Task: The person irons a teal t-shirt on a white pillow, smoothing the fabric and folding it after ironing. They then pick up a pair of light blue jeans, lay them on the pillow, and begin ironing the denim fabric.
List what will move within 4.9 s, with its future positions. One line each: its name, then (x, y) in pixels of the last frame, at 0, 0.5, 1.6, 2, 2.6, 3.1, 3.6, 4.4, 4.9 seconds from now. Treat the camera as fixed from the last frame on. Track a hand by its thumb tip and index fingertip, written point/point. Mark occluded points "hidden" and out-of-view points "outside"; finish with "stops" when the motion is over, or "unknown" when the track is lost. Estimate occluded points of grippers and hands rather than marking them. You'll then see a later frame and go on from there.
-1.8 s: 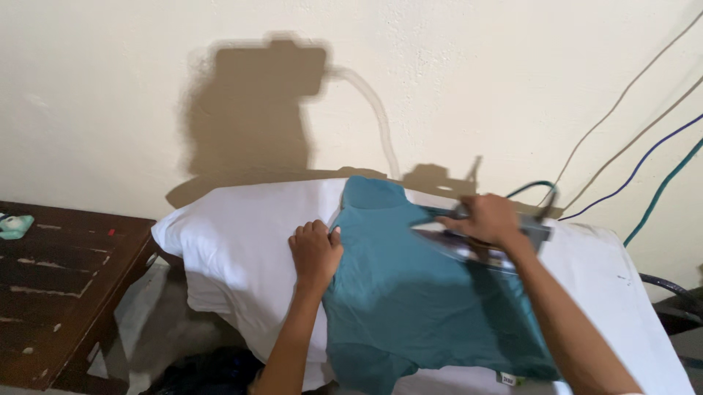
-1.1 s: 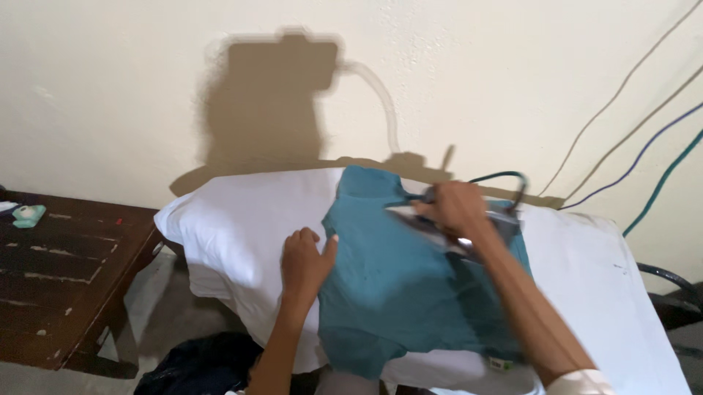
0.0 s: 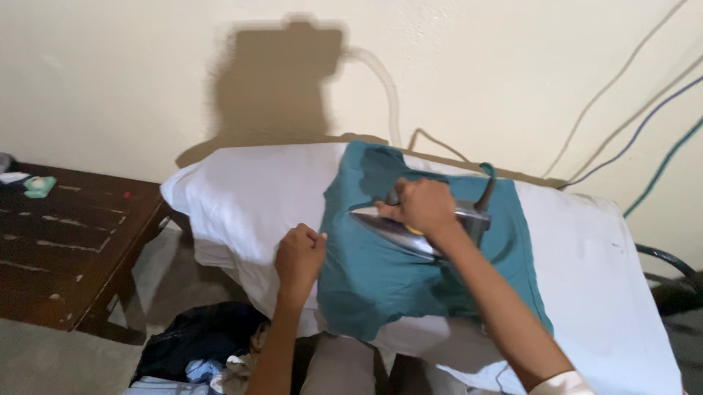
grey and silver clothes iron: (421, 228) (553, 248) (517, 284) (487, 254) (401, 239) (389, 280) (374, 270) (378, 275) (394, 232)
left hand: (323, 234)/(315, 241) (416, 279)/(395, 256) (428, 310)/(409, 283) (334, 258)/(315, 267) (327, 265)/(307, 262) (317, 301)/(293, 283) (317, 303)/(287, 289) (314, 305)/(279, 287) (379, 257)/(329, 234)
right hand: (377, 207)/(404, 199) (510, 226)/(535, 216) (500, 279)/(510, 248) (458, 241)/(493, 238) (369, 232)/(404, 217) (361, 284)/(396, 258) (344, 269)/(376, 243) (356, 283)/(378, 247) (366, 230)/(396, 207)

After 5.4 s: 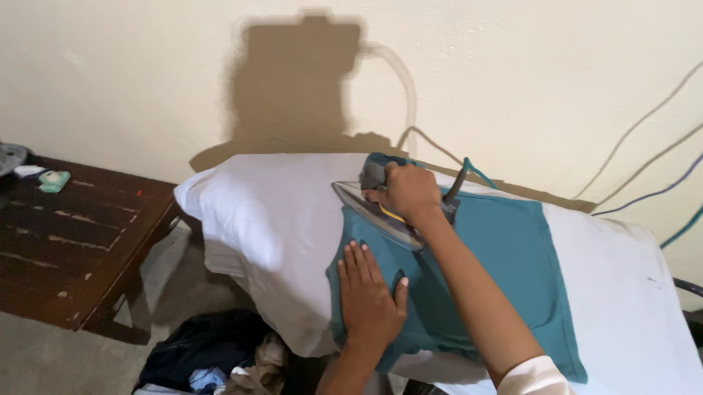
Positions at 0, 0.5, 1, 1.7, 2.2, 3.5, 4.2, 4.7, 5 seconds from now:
grey and silver clothes iron: (393, 205) (507, 238) (520, 315) (520, 348) (493, 341) (467, 315) (566, 325) (565, 262) (558, 230)
left hand: (404, 277)/(361, 247) (395, 276)/(370, 240) (397, 261)/(387, 229) (398, 259)/(388, 226) (388, 247)/(384, 225) (358, 240)/(368, 222) (397, 259)/(397, 230) (474, 291)/(449, 244) (473, 292)/(453, 247)
right hand: (365, 198)/(394, 183) (472, 224)/(507, 217) (500, 317)/(514, 294) (491, 357)/(518, 324) (459, 344)/(494, 320) (432, 311)/(473, 299) (528, 315)/(574, 317) (529, 239)/(572, 242) (528, 201)/(560, 206)

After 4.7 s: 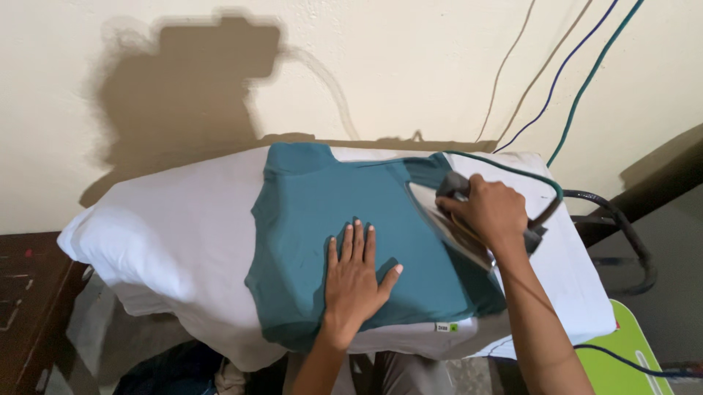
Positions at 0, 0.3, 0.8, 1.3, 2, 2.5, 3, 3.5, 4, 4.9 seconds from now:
grey and silver clothes iron: (470, 219) (464, 190) (491, 224) (546, 235) (546, 235) (546, 235) (546, 235) (546, 235) (531, 230) (431, 249)
teal t-shirt: (371, 241) (371, 241) (371, 241) (371, 241) (370, 240) (363, 219) (368, 219) (358, 226) stops
left hand: (397, 266)/(368, 228) (397, 268)/(373, 229) (394, 272)/(375, 234) (251, 340)/(279, 308) (273, 285)/(284, 267) (274, 231)/(269, 231) (273, 262)/(253, 252) (330, 264)/(281, 240) (269, 275)/(253, 259) (279, 276)/(263, 263)
right hand: (437, 205)/(475, 199) (434, 169)/(463, 167) (456, 201)/(493, 196) (503, 274)/(517, 236) (507, 267)/(498, 262) (455, 211)/(468, 199) (462, 228)/(476, 213) (423, 256)/(441, 231) (512, 198)/(545, 194) (390, 241)/(427, 228)

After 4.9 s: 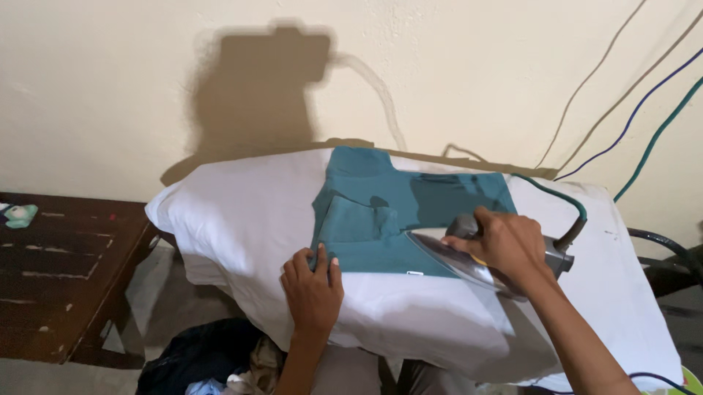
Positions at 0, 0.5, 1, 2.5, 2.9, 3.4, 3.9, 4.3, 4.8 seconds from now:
grey and silver clothes iron: (489, 256) (481, 251) (446, 243) (418, 241) (438, 224) (333, 217) (383, 209) (381, 210) (332, 216)
left hand: (335, 263)/(321, 249) (314, 263)/(306, 262) (313, 264)/(304, 269) (341, 272)/(335, 259) (346, 257)/(330, 254) (349, 264)/(334, 266) (345, 261)/(331, 260) (345, 259)/(332, 261) (341, 261)/(330, 255)
right hand: (446, 244)/(483, 237) (450, 253)/(479, 230) (408, 232)/(443, 220) (383, 240)/(415, 216) (404, 213)/(440, 197) (302, 216)/(329, 192) (366, 219)/(386, 188) (365, 222)/(384, 196) (305, 226)/(334, 202)

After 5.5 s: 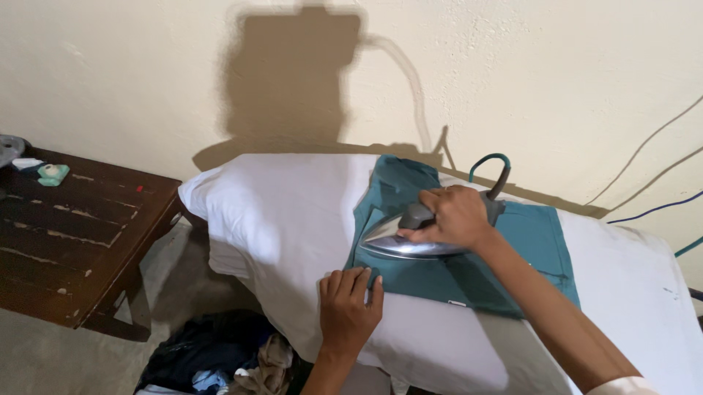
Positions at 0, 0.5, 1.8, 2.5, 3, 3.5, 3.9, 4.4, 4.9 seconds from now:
grey and silver clothes iron: (428, 228) (435, 229) (443, 209) (480, 282) (433, 277) (554, 301) (560, 305) (555, 310) (534, 300)
left hand: (378, 280)/(368, 272) (377, 281)/(363, 265) (379, 279)/(363, 262) (351, 282)/(341, 275) (372, 280)/(359, 270) (419, 291)/(410, 255) (426, 293)/(411, 252) unknown
right hand: (401, 236)/(435, 212) (408, 236)/(437, 208) (404, 194)/(440, 181) (440, 280)/(480, 257) (391, 280)/(433, 252) (513, 297)/(556, 278) (517, 310)/(563, 292) (511, 308)/(563, 299) (487, 290)/(534, 283)

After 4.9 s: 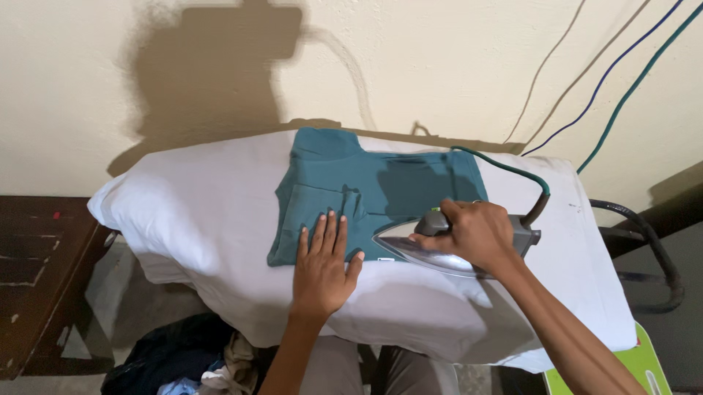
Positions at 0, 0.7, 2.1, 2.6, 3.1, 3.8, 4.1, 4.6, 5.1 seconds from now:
grey and silver clothes iron: (454, 241) (436, 238) (515, 235) (521, 237) (575, 226) (581, 232) stops
teal t-shirt: (381, 204) (381, 204) (381, 204) (381, 204) (381, 204) (400, 212) stops
left hand: (360, 254)/(340, 218) (359, 254)/(338, 218) (417, 252)/(403, 216) (416, 251)/(403, 216) (338, 225)/(311, 200) (320, 209)/(305, 191) (300, 235)/(317, 236) (336, 225)/(318, 208) (333, 223)/(316, 208)
right hand: (415, 241)/(455, 227) (396, 233)/(436, 217) (472, 229)/(513, 215) (478, 234)/(518, 219) (527, 194)/(580, 183) (363, 215)/(363, 193) (393, 229)/(384, 205) (496, 176)/(448, 172) (492, 177)/(449, 190)

